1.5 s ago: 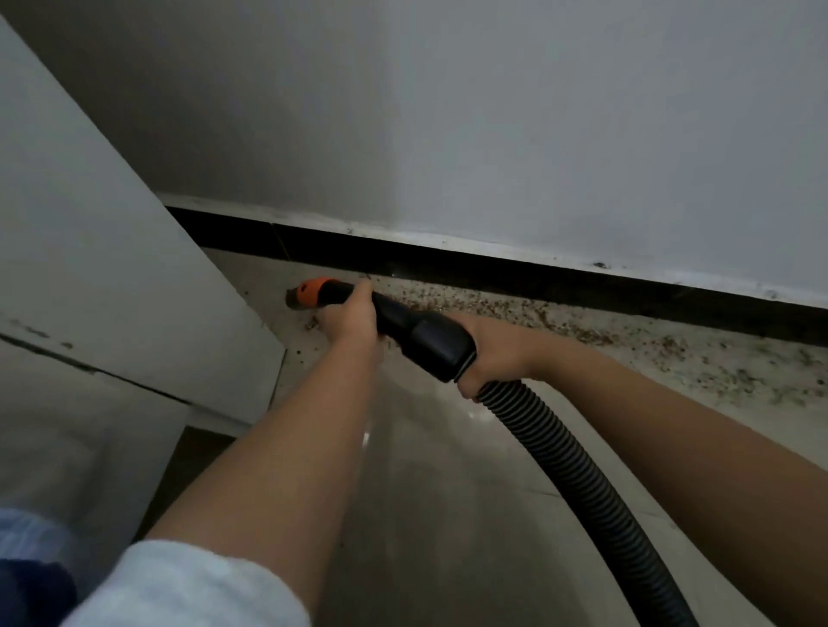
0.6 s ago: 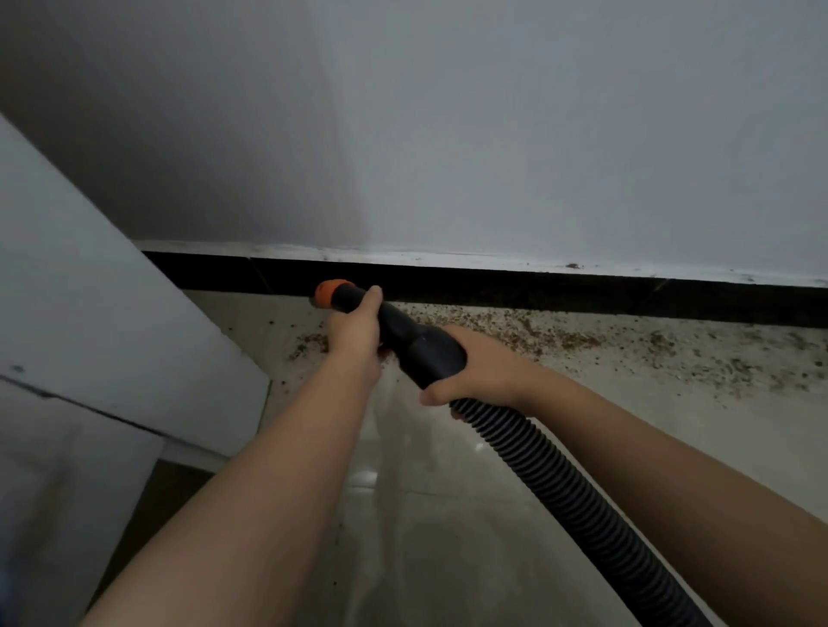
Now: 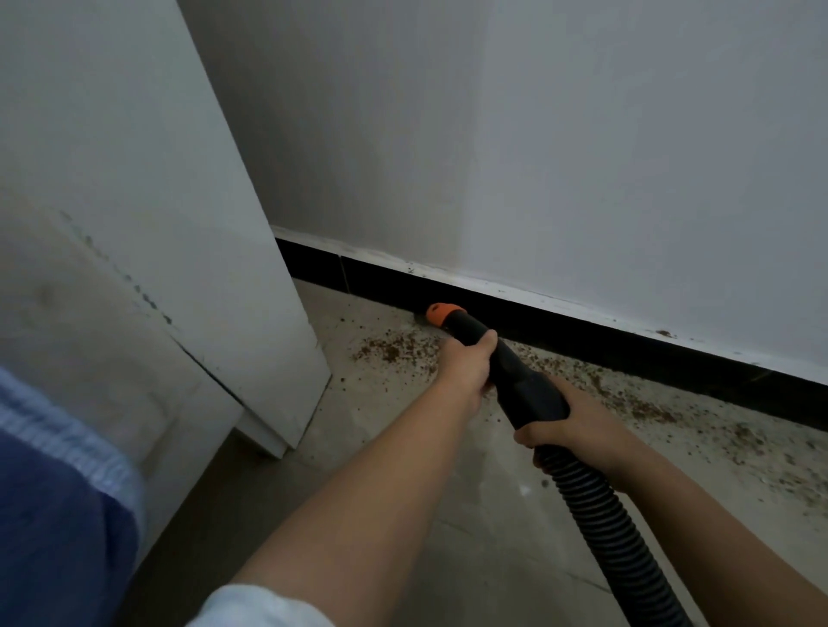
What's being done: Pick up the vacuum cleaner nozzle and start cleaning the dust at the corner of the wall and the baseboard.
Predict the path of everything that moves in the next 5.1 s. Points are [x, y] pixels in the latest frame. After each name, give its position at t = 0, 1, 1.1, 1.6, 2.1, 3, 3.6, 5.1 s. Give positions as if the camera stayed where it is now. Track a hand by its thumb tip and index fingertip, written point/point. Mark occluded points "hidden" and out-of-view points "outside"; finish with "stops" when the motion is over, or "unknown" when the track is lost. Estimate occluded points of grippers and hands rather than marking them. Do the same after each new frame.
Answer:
black vacuum hose with orange-tipped nozzle: [528, 396] [443, 366] [439, 367] [457, 369] [443, 373] [455, 370] [489, 429] [458, 437]
left hand: [492, 335]/[475, 336] [412, 315]/[400, 315] [407, 316]/[396, 318] [416, 322]/[401, 327] [404, 321]/[395, 325] [410, 324]/[392, 330] [429, 372]/[390, 387] [412, 370]/[385, 370]
right hand: [509, 435]/[512, 390] [424, 399]/[429, 362] [420, 398]/[424, 363] [441, 405]/[438, 366] [429, 404]/[425, 370] [442, 407]/[432, 365] [483, 474]/[472, 432] [443, 485]/[446, 427]

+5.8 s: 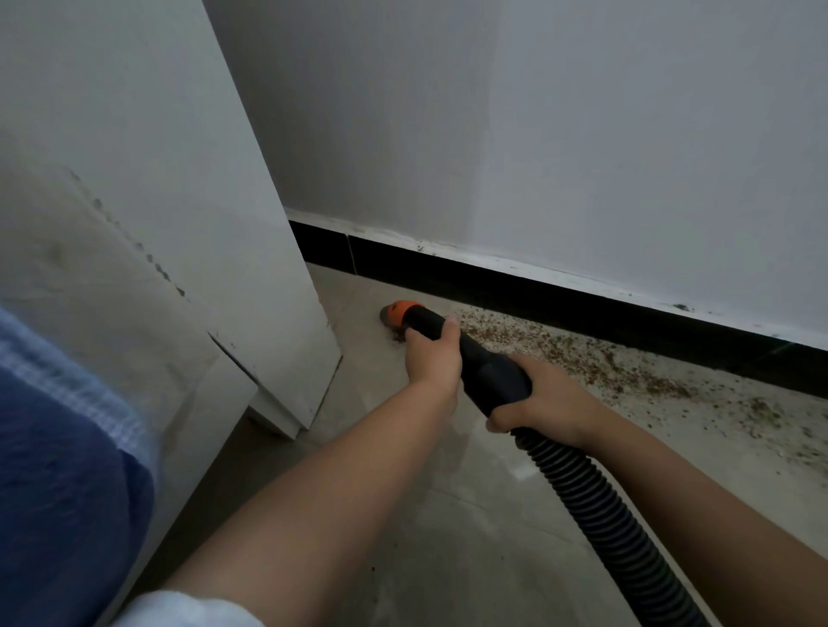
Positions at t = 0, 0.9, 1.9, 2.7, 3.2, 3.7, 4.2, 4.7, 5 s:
black vacuum hose with orange-tipped nozzle: [493, 380] [539, 408] [555, 399] [560, 414] [523, 449] [553, 512] [609, 522] [609, 472] [580, 444]
left hand: [452, 315]/[425, 323] [477, 339]/[445, 347] [496, 334]/[465, 344] [493, 351]/[464, 365] [436, 398]/[398, 415] [445, 464]/[409, 480] [496, 471]/[453, 482] [517, 412]/[481, 421] [497, 376]/[485, 392]
right hand: [480, 421]/[478, 374] [530, 453]/[525, 399] [547, 443]/[542, 397] [560, 463]/[540, 417] [536, 505]/[507, 450] [591, 586]/[540, 516] [673, 615]/[612, 533] [649, 543]/[607, 469] [598, 509]/[569, 438]

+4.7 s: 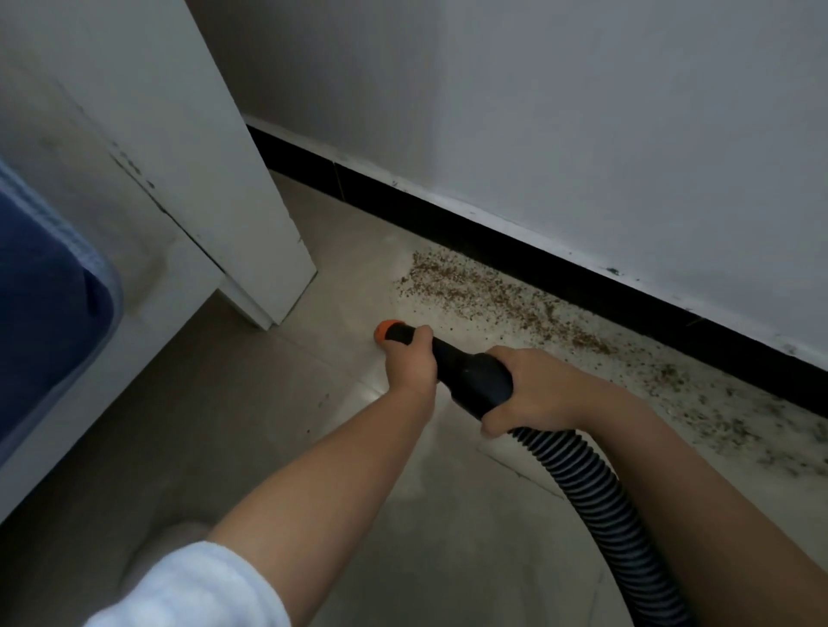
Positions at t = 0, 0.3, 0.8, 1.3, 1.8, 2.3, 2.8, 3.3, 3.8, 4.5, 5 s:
black vacuum hose with orange-tipped nozzle: [477, 383] [464, 360] [447, 330] [435, 319] [437, 320] [491, 343] [579, 391] [657, 438] [590, 391] [488, 326] [427, 289]
left hand: [425, 330]/[404, 336] [416, 299]/[412, 314] [408, 271]/[400, 281] [422, 255]/[419, 260] [431, 255]/[431, 267] [489, 278]/[486, 293] [577, 325]/[560, 323] [652, 365]/[617, 351] [581, 320]/[552, 307] [480, 263]/[451, 256] [416, 230]/[391, 225]
right hand: [468, 423]/[466, 375] [447, 399]/[452, 352] [426, 359]/[437, 319] [407, 344]/[431, 312] [408, 341]/[437, 310] [459, 366]/[493, 339] [548, 416]/[582, 389] [619, 458]/[651, 428] [557, 413]/[580, 380] [453, 350]/[473, 321] [399, 312]/[414, 283]

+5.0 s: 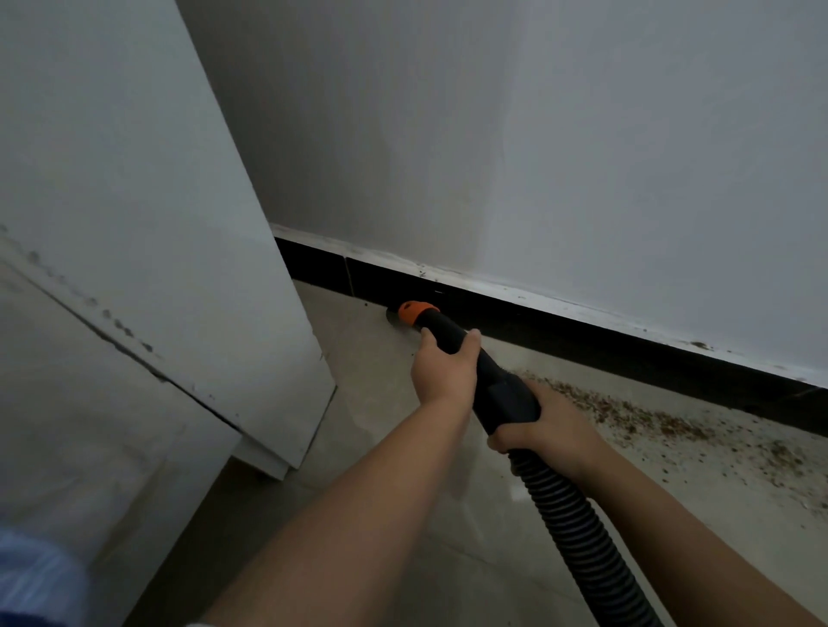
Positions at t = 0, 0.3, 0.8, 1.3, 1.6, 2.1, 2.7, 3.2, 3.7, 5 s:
black vacuum hose with orange-tipped nozzle: [505, 402] [462, 389] [550, 409] [462, 422] [483, 435] [450, 434] [528, 560] [585, 579] [550, 525] [503, 516]
left hand: [473, 329]/[431, 322] [436, 317]/[399, 312] [498, 341]/[445, 341] [425, 356]/[401, 350] [426, 374]/[382, 371] [406, 368]/[373, 366] [486, 458]/[441, 434] [528, 467]/[473, 452] [516, 427]/[479, 416] [458, 431]/[411, 414]
right hand: [483, 444]/[491, 399] [437, 425]/[449, 387] [534, 458]/[532, 414] [444, 469]/[455, 424] [475, 489]/[470, 441] [432, 485]/[437, 438] outside/[532, 552] outside/[589, 579] [542, 597]/[562, 525] [492, 588]/[493, 505]

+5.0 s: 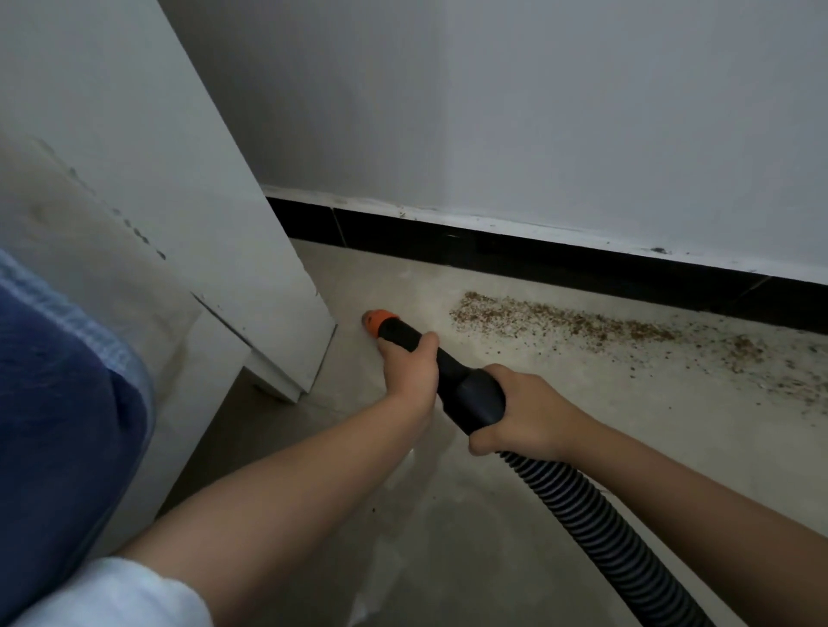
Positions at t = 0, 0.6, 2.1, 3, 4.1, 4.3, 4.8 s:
black vacuum hose with orange-tipped nozzle: [472, 397] [568, 440] outside [714, 547] [550, 478] [512, 449] [513, 401]
left hand: [432, 335]/[396, 330] [517, 357]/[462, 346] [822, 529]/[670, 483] [631, 431]/[547, 404] [528, 384]/[489, 359] [496, 364]/[481, 347] [503, 326]/[483, 311]
right hand: [459, 442]/[462, 387] [551, 480]/[553, 420] outside [700, 622]/[688, 534] [526, 525]/[542, 462] [487, 489]/[510, 437] [483, 434]/[512, 393]

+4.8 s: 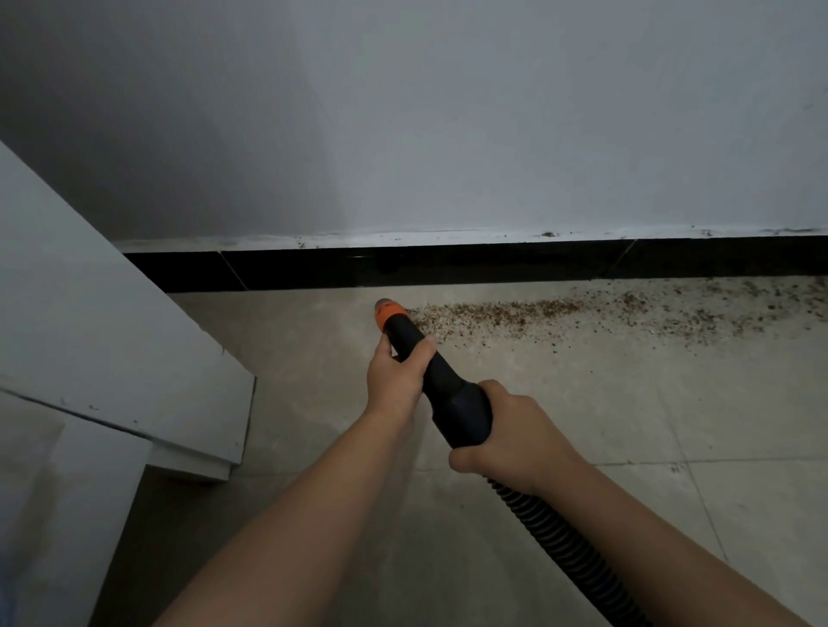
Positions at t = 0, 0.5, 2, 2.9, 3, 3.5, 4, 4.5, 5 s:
black vacuum hose with orange-tipped nozzle: [461, 410] [479, 462] [589, 450] [519, 414] [530, 422] [475, 401] [632, 500] [575, 447] [553, 412]
left hand: [433, 337]/[409, 326] [439, 379]/[420, 363] [535, 369]/[499, 372] [480, 337]/[451, 340] [485, 345]/[452, 347] [449, 328]/[426, 331] [576, 401]/[512, 388] [537, 361]/[488, 351] [518, 338]/[477, 336]
right hand: [441, 455]/[458, 404] [462, 515]/[481, 454] [586, 515]/[586, 455] [508, 460]/[525, 420] [525, 473]/[538, 429] [465, 445]/[486, 405] [629, 562]/[641, 506] [567, 499]/[582, 458] [550, 458]/[562, 421]

